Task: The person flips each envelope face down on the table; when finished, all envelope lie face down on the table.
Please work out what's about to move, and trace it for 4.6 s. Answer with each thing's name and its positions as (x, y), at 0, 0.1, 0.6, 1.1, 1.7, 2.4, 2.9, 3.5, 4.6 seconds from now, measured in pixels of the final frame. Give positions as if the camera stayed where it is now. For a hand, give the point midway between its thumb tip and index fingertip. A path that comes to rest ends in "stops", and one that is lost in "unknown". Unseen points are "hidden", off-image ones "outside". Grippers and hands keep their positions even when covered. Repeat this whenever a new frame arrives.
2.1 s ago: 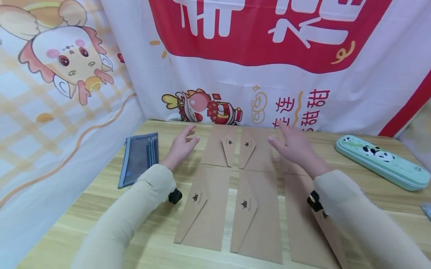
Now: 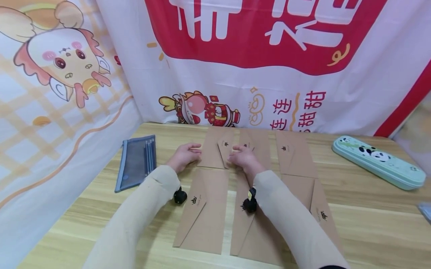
brown kraft envelope: (218, 147) (217, 147) (209, 147) (209, 141) (219, 132) (225, 132) (223, 134) (228, 128) (221, 146)
left hand: (197, 151) (197, 151) (191, 148) (192, 140) (211, 133) (215, 132) (214, 133) (206, 143) (198, 155)
right hand: (227, 152) (226, 152) (220, 153) (216, 152) (213, 148) (213, 148) (227, 144) (231, 148) (227, 161)

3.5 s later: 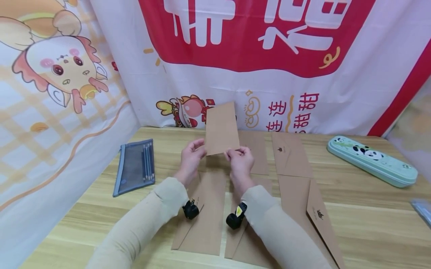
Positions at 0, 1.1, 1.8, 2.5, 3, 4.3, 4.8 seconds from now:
brown kraft envelope: (222, 129) (216, 146) (215, 142) stops
brown kraft envelope: (255, 150) (255, 150) (255, 150) (255, 150) (252, 152) (236, 142) (242, 145)
left hand: (203, 145) (195, 157) (208, 146) (232, 150) (237, 157) (223, 142) (236, 136)
right hand: (227, 150) (224, 163) (234, 155) (260, 155) (263, 161) (241, 160) (240, 160)

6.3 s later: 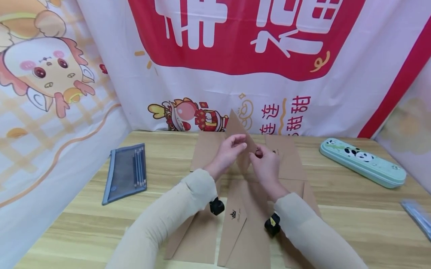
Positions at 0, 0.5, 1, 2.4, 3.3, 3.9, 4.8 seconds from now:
brown kraft envelope: (240, 140) (245, 132) (246, 132) (246, 154) (243, 152) stops
left hand: (242, 140) (229, 147) (227, 149) (227, 164) (250, 151) (268, 161) (270, 162)
right hand: (248, 150) (252, 150) (251, 150) (256, 169) (281, 151) (299, 162) (300, 168)

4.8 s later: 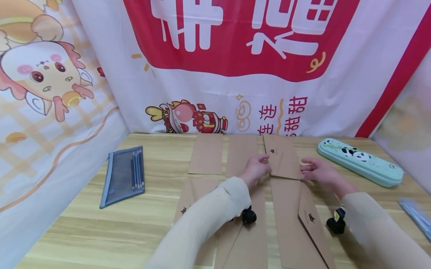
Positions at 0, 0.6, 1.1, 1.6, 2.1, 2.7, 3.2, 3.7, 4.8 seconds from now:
brown kraft envelope: (283, 157) (274, 152) (271, 154) (270, 151) (272, 149) (273, 148) (275, 146) (271, 136) (280, 134)
left hand: (267, 162) (262, 156) (266, 150) (271, 149) (275, 148) (276, 148) (268, 149) (258, 155) (264, 154)
right hand: (297, 168) (284, 168) (273, 167) (271, 166) (273, 157) (274, 158) (283, 156) (291, 154) (296, 153)

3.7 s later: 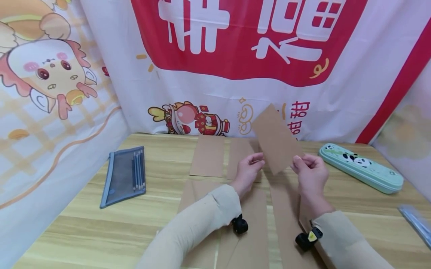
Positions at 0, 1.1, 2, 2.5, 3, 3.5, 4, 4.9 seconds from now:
brown kraft envelope: (277, 139) (286, 138) (285, 158) (285, 159) (287, 161) (282, 162) stops
left hand: (261, 158) (267, 157) (267, 170) (268, 174) (269, 170) (252, 163) (213, 166) (176, 190)
right hand: (294, 157) (299, 157) (300, 176) (299, 178) (305, 177) (296, 165) (261, 166) (215, 195)

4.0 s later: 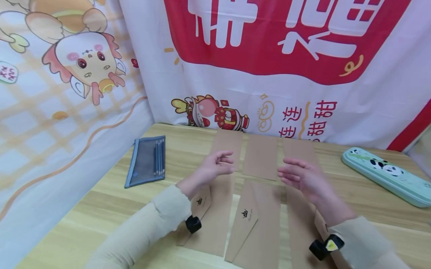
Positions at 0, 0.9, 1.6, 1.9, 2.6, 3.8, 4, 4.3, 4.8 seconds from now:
brown kraft envelope: (211, 213) (211, 213) (204, 205) (198, 202) (204, 194) (212, 194) (211, 195) (215, 194) (221, 186)
left hand: (230, 160) (193, 180) (192, 177) (185, 175) (203, 164) (212, 164) (210, 164) (216, 165) (212, 166)
right hand: (280, 164) (231, 188) (225, 191) (217, 189) (213, 187) (205, 175) (204, 176) (213, 177) (230, 177)

